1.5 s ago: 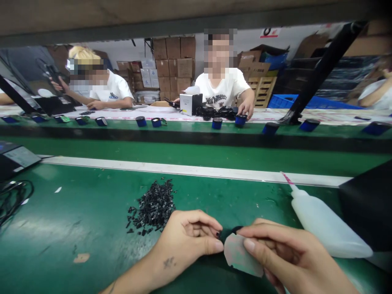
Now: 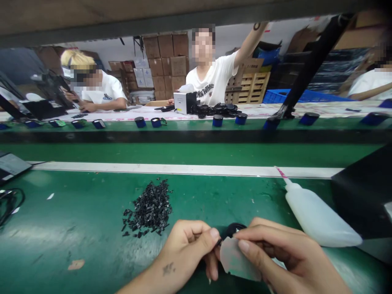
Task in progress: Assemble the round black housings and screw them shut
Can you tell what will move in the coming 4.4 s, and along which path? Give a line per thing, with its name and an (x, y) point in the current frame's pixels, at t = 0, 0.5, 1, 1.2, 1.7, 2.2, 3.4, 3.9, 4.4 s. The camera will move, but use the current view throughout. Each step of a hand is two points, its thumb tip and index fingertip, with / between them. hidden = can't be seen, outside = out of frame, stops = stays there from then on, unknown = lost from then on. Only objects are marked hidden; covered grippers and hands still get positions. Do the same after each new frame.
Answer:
round black housing: (233, 232) (233, 232) (233, 232) (233, 232) (241, 242) (229, 259) (225, 250) (227, 249) (232, 248)
round gray plate: (238, 258) (233, 250) (241, 237) (245, 224) (253, 237) (238, 253) (230, 249) (232, 248) (236, 247)
left hand: (223, 228)/(219, 258) (221, 225)/(216, 253) (227, 215)/(232, 229) (225, 217)/(232, 217) (242, 238)/(244, 216) (235, 246)/(248, 239) (239, 239)/(250, 236) (237, 239)/(246, 235) (232, 236)/(244, 237)
right hand: (237, 240)/(226, 246) (236, 241)/(225, 233) (251, 246)/(238, 236) (251, 237)/(242, 225) (256, 249)/(245, 234) (258, 261)/(238, 251) (264, 266)/(233, 251) (258, 259)/(233, 252) (245, 242)/(235, 252)

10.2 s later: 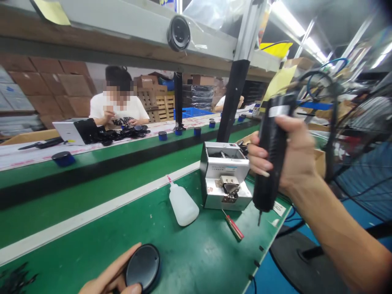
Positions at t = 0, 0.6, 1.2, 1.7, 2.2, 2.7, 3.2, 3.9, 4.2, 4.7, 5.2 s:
black electric screwdriver: (273, 151) (221, 159) (259, 135) (227, 159) (158, 191) (151, 194) (130, 194) (219, 163) (95, 180) (65, 206) hidden
right hand: (280, 122)/(261, 145) (215, 137)/(210, 152) (253, 118)/(245, 132) (223, 137)/(212, 152) (160, 168)/(148, 183) (149, 183)/(148, 189) (61, 234)/(115, 226) (205, 131)/(199, 150) (60, 157)/(89, 180) (18, 210)/(81, 231) unknown

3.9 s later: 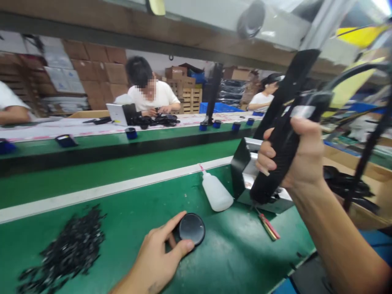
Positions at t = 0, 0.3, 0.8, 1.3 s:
black electric screwdriver: (288, 149) (195, 140) (173, 156) hidden
right hand: (281, 115)/(261, 135) (182, 116)/(182, 142) (155, 150)/(172, 179) unknown

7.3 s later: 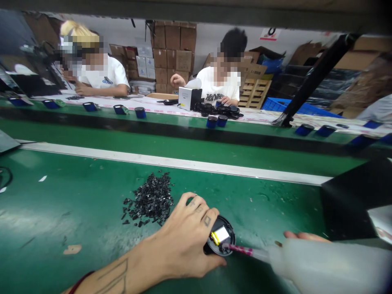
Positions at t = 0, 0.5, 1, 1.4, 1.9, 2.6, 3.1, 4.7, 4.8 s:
white glue bottle with pink nozzle: hidden hidden (278, 204) (309, 216) stops
round black housing: (219, 238) (227, 244) (223, 247) (223, 247) (252, 242) (252, 244) hidden (272, 250) (268, 246)
round gray plate: hidden hidden (210, 218) (217, 222) (240, 227) (238, 241) (239, 248) (259, 230) (263, 241)
left hand: (231, 262)/(218, 222) (246, 280)/(232, 213) (168, 205)/(172, 210) (192, 196)/(197, 203) (223, 214)/(221, 214) (226, 250)/(226, 231) (230, 251)/(234, 247) (253, 233)/(252, 223) (253, 236)/(254, 219)

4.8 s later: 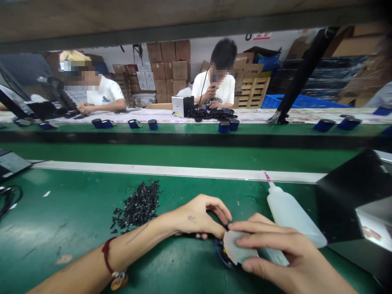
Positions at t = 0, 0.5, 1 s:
round black housing: (229, 252) (221, 247) (222, 243)
left hand: (228, 242)/(232, 225) (220, 237)/(231, 227) (222, 234)/(237, 226)
right hand: (239, 259)/(234, 248) (238, 260)/(229, 252) (245, 260)/(227, 252)

